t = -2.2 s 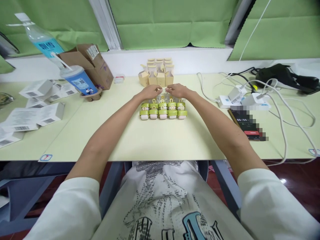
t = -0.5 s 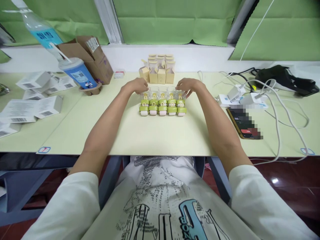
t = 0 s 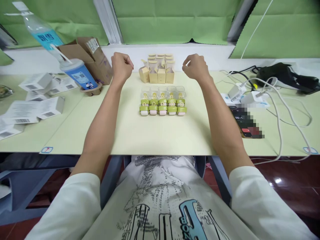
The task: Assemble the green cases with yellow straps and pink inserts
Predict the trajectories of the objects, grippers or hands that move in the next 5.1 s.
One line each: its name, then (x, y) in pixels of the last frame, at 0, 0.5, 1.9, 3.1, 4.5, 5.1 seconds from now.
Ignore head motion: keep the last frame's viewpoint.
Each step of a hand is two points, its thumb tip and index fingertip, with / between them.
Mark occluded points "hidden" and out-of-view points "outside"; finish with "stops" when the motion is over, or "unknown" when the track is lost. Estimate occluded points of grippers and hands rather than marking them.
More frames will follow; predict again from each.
green lid with yellow loop and pink insert: (144, 110) (144, 110) (144, 110) (143, 110) (141, 80) (145, 84)
green lid with yellow loop and pink insert: (182, 111) (182, 111) (182, 111) (181, 111) (184, 78) (180, 84)
left hand: (132, 67)/(133, 69) (145, 91)/(143, 88) (156, 92)/(156, 93) (142, 103)/(143, 104) (145, 85)/(143, 78) (149, 89)/(147, 84)
right hand: (179, 69)/(181, 68) (171, 90)/(175, 86) (171, 94)/(168, 93) (179, 105)/(178, 105) (181, 86)/(180, 77) (176, 93)/(177, 83)

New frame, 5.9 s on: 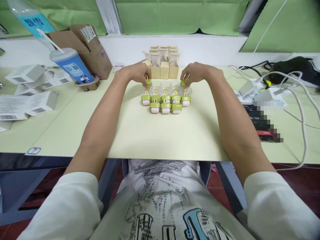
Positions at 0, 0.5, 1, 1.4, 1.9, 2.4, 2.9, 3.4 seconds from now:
green lid with yellow loop and pink insert: (146, 99) (146, 99) (146, 99) (146, 99) (146, 99) (146, 101) (145, 98) (145, 86)
green lid with yellow loop and pink insert: (186, 101) (186, 101) (186, 101) (186, 101) (186, 101) (187, 102) (188, 100) (190, 86)
left hand: (151, 88)/(151, 81) (153, 88)/(149, 81) (147, 87)/(147, 82) (148, 85)/(147, 79) (146, 96)/(148, 92) (144, 96)/(145, 93) (143, 96)/(145, 94) (144, 83)/(145, 82)

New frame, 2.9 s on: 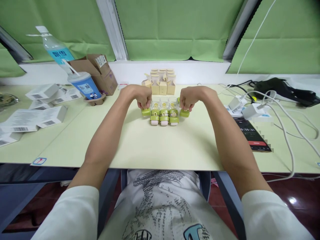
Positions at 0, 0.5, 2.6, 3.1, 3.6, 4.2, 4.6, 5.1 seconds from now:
green lid with yellow loop and pink insert: (146, 112) (146, 101) (148, 105) hidden hidden (147, 106) stops
green lid with yellow loop and pink insert: (185, 113) (185, 101) (183, 105) (182, 103) (182, 106) stops
left hand: (144, 110)/(146, 109) (145, 99)/(147, 98) (151, 113)/(153, 91) unknown
right hand: (184, 112)/(185, 109) (183, 99)/(186, 99) (187, 106)/(180, 88) (184, 112)/(178, 100) (178, 112)/(173, 99) (173, 99)/(169, 97) (175, 106)/(170, 106) (177, 108)/(173, 109)

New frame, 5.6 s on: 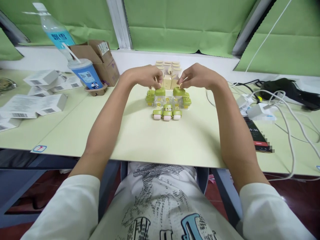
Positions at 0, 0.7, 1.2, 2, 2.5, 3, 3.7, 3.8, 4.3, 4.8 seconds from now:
left hand: (158, 88)/(159, 87) (160, 87)/(159, 87) (158, 89)/(159, 88) (160, 93)/(160, 92) (159, 93)/(158, 93) (160, 93)/(159, 93) (162, 93)/(163, 90) (162, 94)/(165, 90) (162, 95)/(165, 92) (162, 90)/(162, 90)
right hand: (177, 90)/(179, 86) (176, 88)/(177, 86) (177, 90)/(176, 88) (175, 94)/(175, 94) (174, 95)/(177, 93) (175, 95)/(176, 92) (170, 87)/(171, 93) (168, 90)/(171, 96) (167, 95)/(168, 93) (168, 96)/(166, 97)

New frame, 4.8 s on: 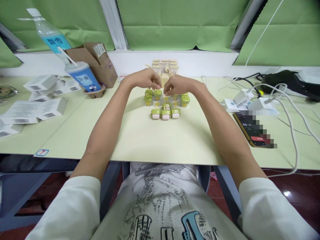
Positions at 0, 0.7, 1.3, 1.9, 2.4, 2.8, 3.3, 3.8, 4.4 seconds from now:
green lid with yellow loop and pink insert: (166, 107) (165, 85) (167, 90) (166, 93) stops
left hand: (159, 89)/(160, 89) (156, 85)/(157, 84) (156, 96)/(156, 90) (157, 96)/(157, 91) (156, 96)/(157, 91) (156, 95)/(157, 91) (154, 100)/(156, 87) (149, 104)/(151, 90) (149, 103)/(154, 89)
right hand: (166, 95)/(164, 96) (161, 80)/(165, 80) (164, 85)/(164, 84) (163, 91)/(164, 90) (164, 91)/(167, 94) (175, 85)/(174, 84) (175, 96)/(178, 86) (184, 108)/(181, 94) (183, 108)/(180, 92)

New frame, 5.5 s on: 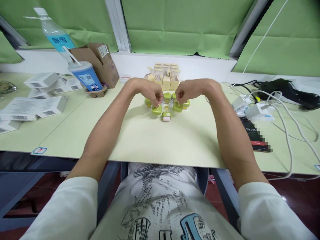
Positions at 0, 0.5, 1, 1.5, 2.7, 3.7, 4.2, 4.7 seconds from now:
green lid with yellow loop and pink insert: (157, 109) (160, 97) (158, 98) (158, 99) stops
green lid with yellow loop and pink insert: (166, 117) (166, 117) (166, 117) (166, 117) (166, 117) (166, 117) (165, 115) (167, 99)
green lid with yellow loop and pink insert: (178, 107) (177, 98) (177, 100) stops
left hand: (156, 107)/(155, 107) (158, 94)/(159, 93) (156, 95)/(158, 94) (156, 96)/(157, 96) (159, 103)/(158, 98) (157, 103)/(158, 98) (155, 92)/(153, 90) (154, 93)/(153, 91)
right hand: (181, 104)/(182, 104) (179, 95)/(178, 94) (179, 96)/(177, 96) (180, 96)/(178, 97) (172, 104)/(177, 100) (173, 97)/(171, 99) (167, 111)/(167, 111) (168, 93)/(166, 93)

